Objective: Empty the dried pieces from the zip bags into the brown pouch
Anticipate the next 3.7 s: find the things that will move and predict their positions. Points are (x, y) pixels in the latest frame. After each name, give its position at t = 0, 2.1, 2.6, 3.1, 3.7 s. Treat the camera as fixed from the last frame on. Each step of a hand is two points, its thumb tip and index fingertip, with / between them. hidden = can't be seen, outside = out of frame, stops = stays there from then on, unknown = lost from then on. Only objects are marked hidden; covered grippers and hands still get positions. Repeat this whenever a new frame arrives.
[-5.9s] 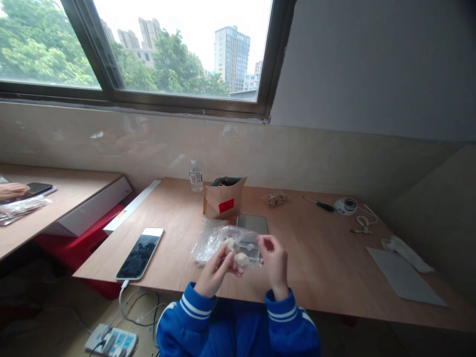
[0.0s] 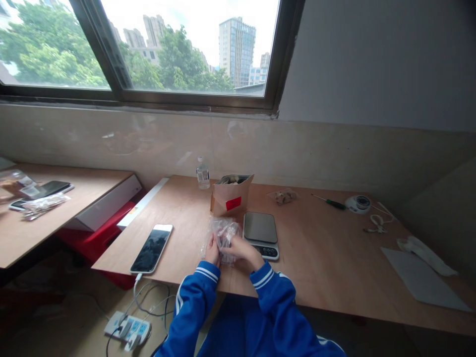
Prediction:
clear zip bag: (225, 238) (236, 235) (232, 230) (228, 233) (235, 236)
flat brown dried slice: hidden hidden (239, 227) (246, 165) hidden
left hand: (218, 233)/(219, 229) (230, 238)/(230, 238) unknown
right hand: (221, 250)/(216, 239) (237, 233)/(234, 223) (244, 230)/(243, 223) (252, 169)/(248, 165) (251, 217)/(256, 216)

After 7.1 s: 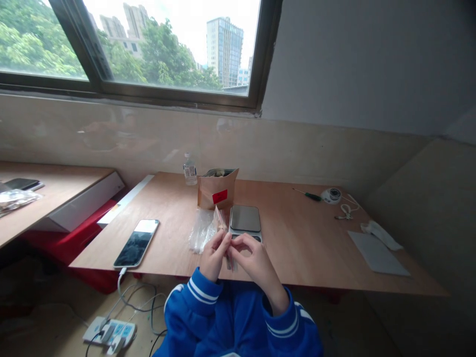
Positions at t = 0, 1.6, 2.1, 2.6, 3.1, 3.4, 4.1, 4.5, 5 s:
clear zip bag: (222, 231) (210, 227) (210, 230) (210, 230) (212, 230) (213, 229) (213, 231) (213, 231) (219, 225)
handful of tan dried pieces: (222, 233) (210, 228) (211, 233) (212, 232) (218, 226) (220, 229) (220, 230) (221, 221) (224, 186)
left hand: (233, 234)/(227, 249) (222, 239)/(206, 221) (220, 239)/(208, 223) (220, 240)/(211, 225) (220, 240)/(212, 225) (219, 240)/(212, 225) (217, 238)/(214, 228) stops
right hand: (229, 246)/(229, 250) (222, 223)/(214, 215) (207, 231)/(207, 225) (215, 232)/(213, 229) (220, 223)/(215, 226) (219, 238)/(215, 231) (221, 241)/(214, 231) (223, 226)/(217, 221) (229, 190)/(224, 183)

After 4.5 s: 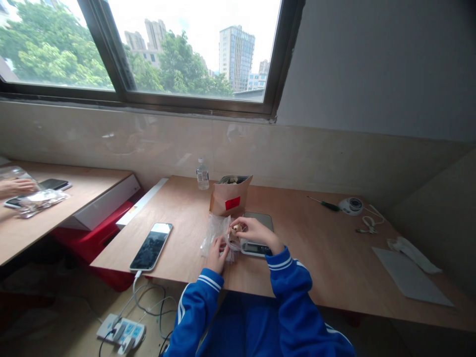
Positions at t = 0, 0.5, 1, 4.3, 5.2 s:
handful of tan dried pieces: (236, 230) (241, 195) (235, 178) hidden hidden
left hand: (228, 245)/(227, 236) (227, 243)/(227, 234) (227, 243)/(227, 234) (211, 241)/(212, 243) (211, 239)/(212, 244)
right hand: (237, 234)/(231, 229) (244, 198)/(239, 191) (234, 181)/(233, 177) (240, 170)/(238, 167) (240, 177)/(233, 174)

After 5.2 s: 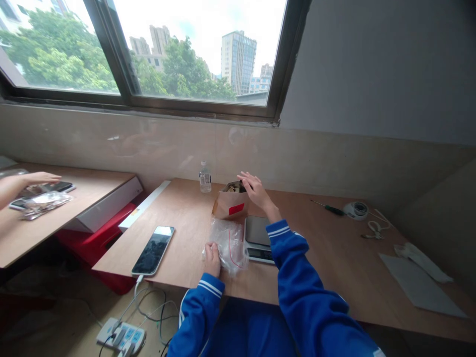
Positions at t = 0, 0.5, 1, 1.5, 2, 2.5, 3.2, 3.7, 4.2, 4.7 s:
left hand: (214, 244)/(215, 248) (211, 230)/(207, 238) (234, 232)/(227, 227) (215, 227)/(215, 217) (233, 241)/(235, 230) unknown
right hand: (243, 181)/(236, 178) (253, 193)/(245, 188) (240, 230)/(238, 234) (263, 236)/(260, 232) (278, 257)/(269, 254) (275, 258)/(266, 256) (302, 254)/(295, 251) (297, 254)/(291, 253) stops

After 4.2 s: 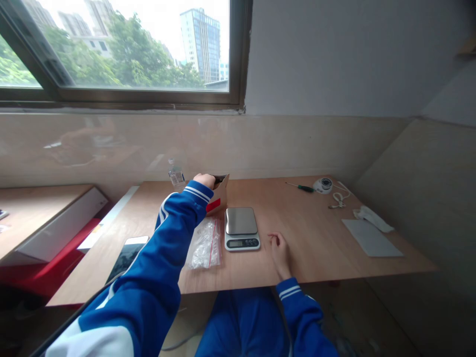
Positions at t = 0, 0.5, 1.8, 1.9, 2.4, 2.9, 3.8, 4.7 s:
small bunch of dried slices: hidden hidden hidden (209, 179) (236, 218) stops
left hand: (215, 188)/(214, 188) (217, 190)/(215, 192) (212, 183)/(217, 184) (212, 179)/(217, 179) (244, 212)/(241, 211) (212, 170)/(215, 167) (215, 189)/(214, 191) (244, 196)/(242, 190)

